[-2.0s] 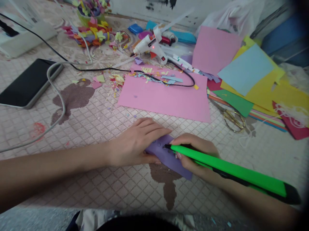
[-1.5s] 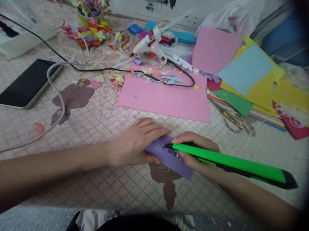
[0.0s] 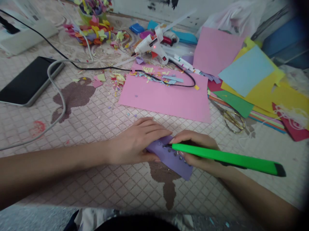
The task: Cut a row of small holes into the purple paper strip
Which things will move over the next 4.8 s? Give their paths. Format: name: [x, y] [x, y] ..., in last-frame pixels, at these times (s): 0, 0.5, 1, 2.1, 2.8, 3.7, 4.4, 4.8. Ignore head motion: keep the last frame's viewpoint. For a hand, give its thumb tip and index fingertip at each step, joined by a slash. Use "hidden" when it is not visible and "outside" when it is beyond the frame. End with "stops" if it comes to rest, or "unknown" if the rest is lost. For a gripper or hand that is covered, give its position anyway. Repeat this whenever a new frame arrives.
purple paper strip: [169, 157] [169, 157] [169, 157] [169, 157] [170, 154] [168, 152] [170, 151] [168, 149]
green utility knife: [225, 158] [225, 158] [225, 156] [222, 155] [235, 162] [233, 170] [234, 159] [233, 169]
left hand: [163, 162]/[174, 136] [164, 162]/[174, 136] [164, 162]/[173, 137] [163, 162]/[172, 136] [159, 156]/[174, 136] [162, 160]/[172, 134] stops
right hand: [182, 150]/[173, 146] [181, 148]/[173, 145] [181, 149]/[172, 145] [179, 150]/[171, 145] [182, 148]/[178, 142] [181, 150]/[175, 145] [183, 146]/[180, 142] [182, 150]/[177, 144]

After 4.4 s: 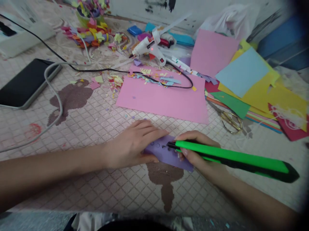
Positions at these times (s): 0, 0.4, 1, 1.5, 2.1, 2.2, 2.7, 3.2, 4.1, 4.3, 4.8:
green utility knife: [231, 160] [230, 170] [231, 166] [227, 172] [224, 145] [223, 145] [222, 145] [224, 147] [229, 144] [228, 144] [232, 144]
left hand: [161, 161]/[170, 136] [161, 162]/[167, 136] [158, 161]/[167, 135] [159, 161]/[166, 135] [159, 151]/[166, 142] [160, 150]/[166, 143] [162, 143]/[162, 146] [153, 124]/[163, 122] [154, 128]/[165, 125] [163, 158]/[168, 128] [155, 154]/[166, 129]
right hand: [181, 148]/[177, 143] [179, 152]/[174, 146] [180, 149]/[175, 144] [177, 152]/[172, 146] [183, 137]/[182, 131] [183, 137]/[182, 131] [181, 137]/[179, 132] [182, 139]/[179, 134] [188, 132]/[186, 127] stops

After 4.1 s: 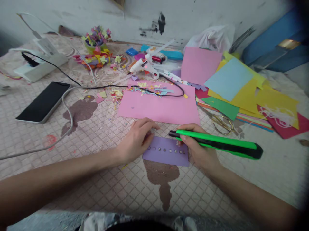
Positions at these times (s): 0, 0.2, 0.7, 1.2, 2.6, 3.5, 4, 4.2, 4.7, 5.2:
purple paper strip: [166, 151] [166, 150] [165, 150] [164, 157] [165, 158] [168, 157] [171, 166] stops
green utility knife: [215, 143] [214, 144] [217, 143] [216, 152] [214, 153] [217, 153] [218, 152] [218, 151] [219, 152] [221, 153]
left hand: [151, 133]/[160, 130] [160, 159]/[162, 133] [153, 157]/[161, 133] [154, 160]/[162, 136] [155, 159]/[165, 136] [151, 145]/[161, 136] [154, 153]/[163, 143] [154, 151]/[161, 144] [153, 146]/[156, 137] [157, 157]/[158, 135]
right hand: [181, 135]/[179, 131] [181, 134]/[178, 131] [182, 135]/[179, 131] [179, 150]/[174, 147] [177, 151]/[171, 148] [179, 148]/[174, 144] [180, 149]/[175, 143] [180, 146]/[176, 140] [179, 144]/[176, 139] [181, 144]/[179, 138]

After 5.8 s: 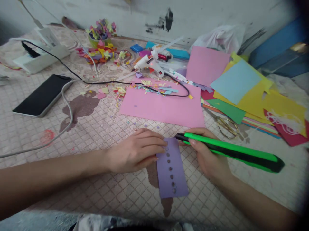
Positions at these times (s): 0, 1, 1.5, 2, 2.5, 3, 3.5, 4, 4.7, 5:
green utility knife: [228, 150] [226, 155] [223, 153] [221, 155] [217, 151] [215, 144] [218, 149] [217, 151] stops
left hand: [158, 158]/[167, 153] [156, 200]/[178, 194] [156, 196]/[168, 192] [158, 158]/[164, 135] [157, 158]/[166, 138] [159, 162]/[166, 139] stops
right hand: [190, 138]/[188, 133] [184, 145]/[182, 140] [184, 144]/[181, 139] [179, 146]/[175, 142] [177, 151]/[172, 143] [177, 147]/[175, 141] [177, 148]/[175, 143] [177, 150]/[174, 146] stops

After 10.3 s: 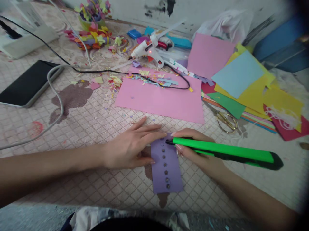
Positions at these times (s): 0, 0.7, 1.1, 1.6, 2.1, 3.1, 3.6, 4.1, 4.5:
green utility knife: [223, 151] [220, 160] [215, 154] [214, 154] [213, 154] [222, 161] [217, 158] stops
right hand: [178, 144]/[173, 138] [175, 149]/[169, 144] [174, 146]/[168, 142] [173, 146]/[167, 143] [171, 146]/[166, 143] [177, 149]/[170, 146] [173, 148]/[167, 144] stops

